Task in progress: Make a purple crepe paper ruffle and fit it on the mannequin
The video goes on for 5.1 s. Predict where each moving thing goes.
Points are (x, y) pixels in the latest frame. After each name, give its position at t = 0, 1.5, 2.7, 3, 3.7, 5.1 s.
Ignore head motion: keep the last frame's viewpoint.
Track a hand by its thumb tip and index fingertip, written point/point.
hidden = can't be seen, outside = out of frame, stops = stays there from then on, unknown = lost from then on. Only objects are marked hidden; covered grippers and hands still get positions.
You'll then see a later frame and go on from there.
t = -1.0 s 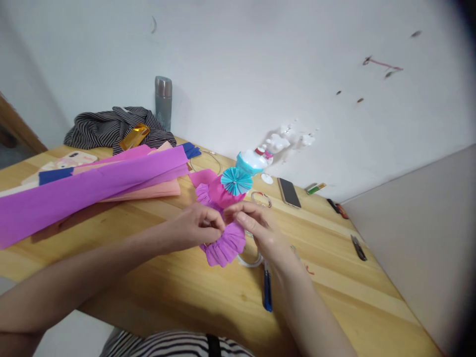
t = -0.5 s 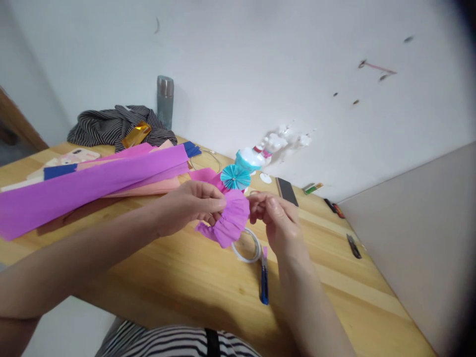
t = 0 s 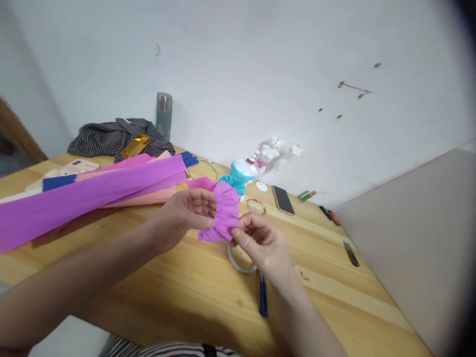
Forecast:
purple crepe paper ruffle: (226, 214) (225, 212) (227, 215) (228, 237) (222, 228) (218, 237)
left hand: (219, 226)/(217, 204) (219, 226)/(218, 205) (217, 228)/(220, 209) (213, 231)/(227, 225) (217, 207)/(226, 221) (219, 208)/(221, 223)
right hand: (228, 230)/(234, 236) (224, 228)/(233, 237) (250, 214)/(250, 219) (244, 206)/(236, 202) (242, 207)/(240, 217) (237, 214)/(237, 229)

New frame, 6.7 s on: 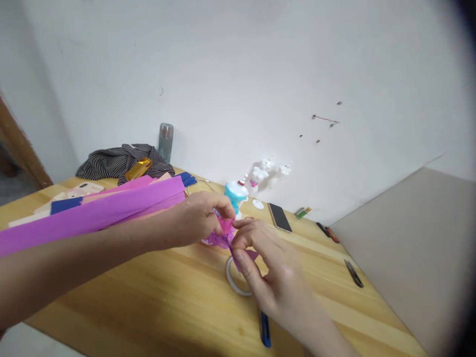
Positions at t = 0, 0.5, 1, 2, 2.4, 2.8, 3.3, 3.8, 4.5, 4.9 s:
purple crepe paper ruffle: (226, 243) (227, 243) (219, 235) (229, 185) (231, 182) stops
left hand: (212, 219)/(233, 226) (207, 216)/(225, 227) (196, 275)/(222, 210) (232, 171)/(228, 172) (233, 168)/(226, 167) (233, 167)/(227, 166) (232, 169)/(228, 167) stops
right hand: (239, 247)/(237, 259) (238, 246)/(238, 259) (247, 217)/(250, 233) (260, 185)/(247, 194) (267, 180)/(250, 191) (267, 181)/(253, 191) (265, 179)/(253, 189) (261, 181)/(251, 191) stops

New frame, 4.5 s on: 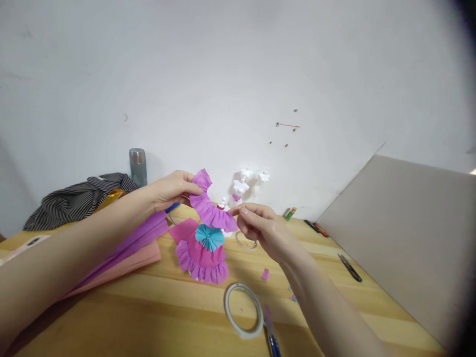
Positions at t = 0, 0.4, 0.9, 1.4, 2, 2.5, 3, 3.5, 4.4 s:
left hand: (206, 195)/(201, 193) (205, 199)/(199, 197) (206, 198)/(199, 195) (208, 196)/(203, 194) (207, 193)/(201, 192) (210, 194)/(210, 195) (216, 201)/(215, 201) (214, 200)/(216, 193) (215, 202)/(214, 202)
right hand: (237, 208)/(231, 217) (238, 211)/(230, 219) (231, 212)/(232, 216) (229, 210)/(231, 216) stops

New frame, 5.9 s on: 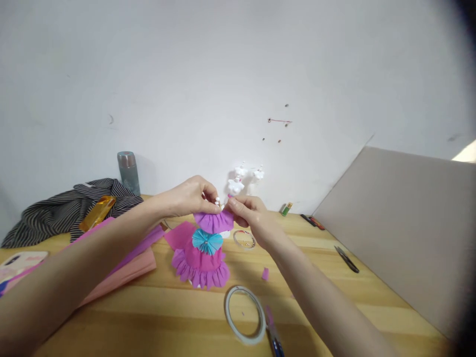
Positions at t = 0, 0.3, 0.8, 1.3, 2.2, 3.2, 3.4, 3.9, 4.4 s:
purple crepe paper ruffle: (213, 222) (213, 225) (213, 227) (211, 227) (213, 225) (213, 226) (210, 221) (205, 224) (199, 224)
small mannequin in pink paper dress: (205, 251) (205, 251) (205, 251) (203, 254) (200, 257) (201, 256) (201, 257) (198, 256) (191, 256)
left hand: (220, 211)/(215, 211) (220, 214)/(215, 214) (219, 216)/(216, 215) (217, 216)/(213, 216) (212, 206)/(214, 214) (210, 208)/(208, 209) (207, 195)/(201, 203) (210, 209)/(207, 210) (203, 210)/(199, 214)
right hand: (225, 198)/(231, 217) (227, 195)/(227, 218) (221, 194)/(232, 224) (239, 199)/(221, 220) (217, 201)/(215, 206) (216, 201)/(216, 207) (215, 199)/(216, 206) (203, 197)/(212, 206) (220, 244)/(219, 202)

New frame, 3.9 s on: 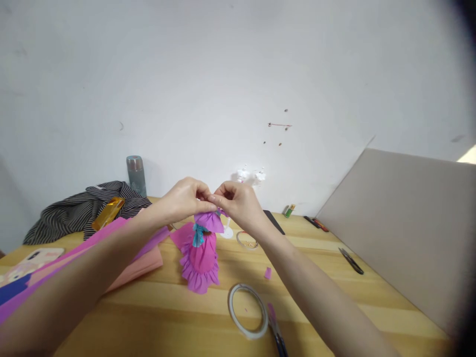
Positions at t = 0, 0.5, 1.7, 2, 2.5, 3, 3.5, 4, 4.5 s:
purple crepe paper ruffle: (210, 221) (204, 220) (216, 213) (213, 213) (213, 214) (208, 221) stops
small mannequin in pink paper dress: (203, 250) (198, 249) (204, 245) (203, 244) (199, 244) (196, 245) stops
left hand: (214, 207)/(211, 208) (208, 208)/(204, 211) (214, 213)/(209, 218) (212, 211)/(207, 217) (209, 210)/(206, 214) stops
right hand: (208, 196)/(216, 204) (223, 239)/(223, 200) (228, 223)/(228, 206) (226, 224)/(219, 211) (229, 217)/(224, 215) (223, 222)/(212, 217) (222, 218)/(212, 223) (216, 224)/(207, 222) (214, 220)/(215, 232)

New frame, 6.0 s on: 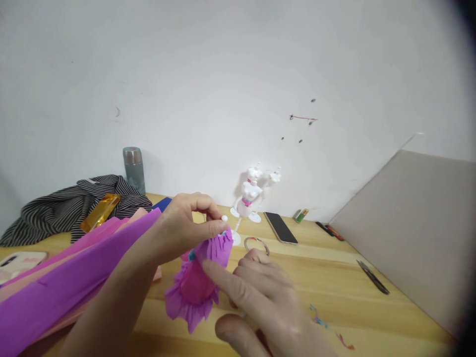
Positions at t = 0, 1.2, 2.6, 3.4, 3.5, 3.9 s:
purple crepe paper ruffle: (216, 248) (215, 248) (223, 230) (232, 228) (231, 232) (228, 251)
small mannequin in pink paper dress: (199, 276) (201, 275) (206, 265) (216, 261) (216, 265) (215, 286)
left hand: (224, 222)/(219, 228) (222, 221)/(220, 227) (207, 202)/(213, 209) (210, 215)/(224, 216) (213, 213)/(222, 211) (229, 220)/(224, 226)
right hand: (213, 301)/(199, 265) (240, 245)/(223, 236) (230, 205)/(227, 212) (239, 205)/(237, 206) (239, 208)/(235, 211) (236, 215)/(233, 220)

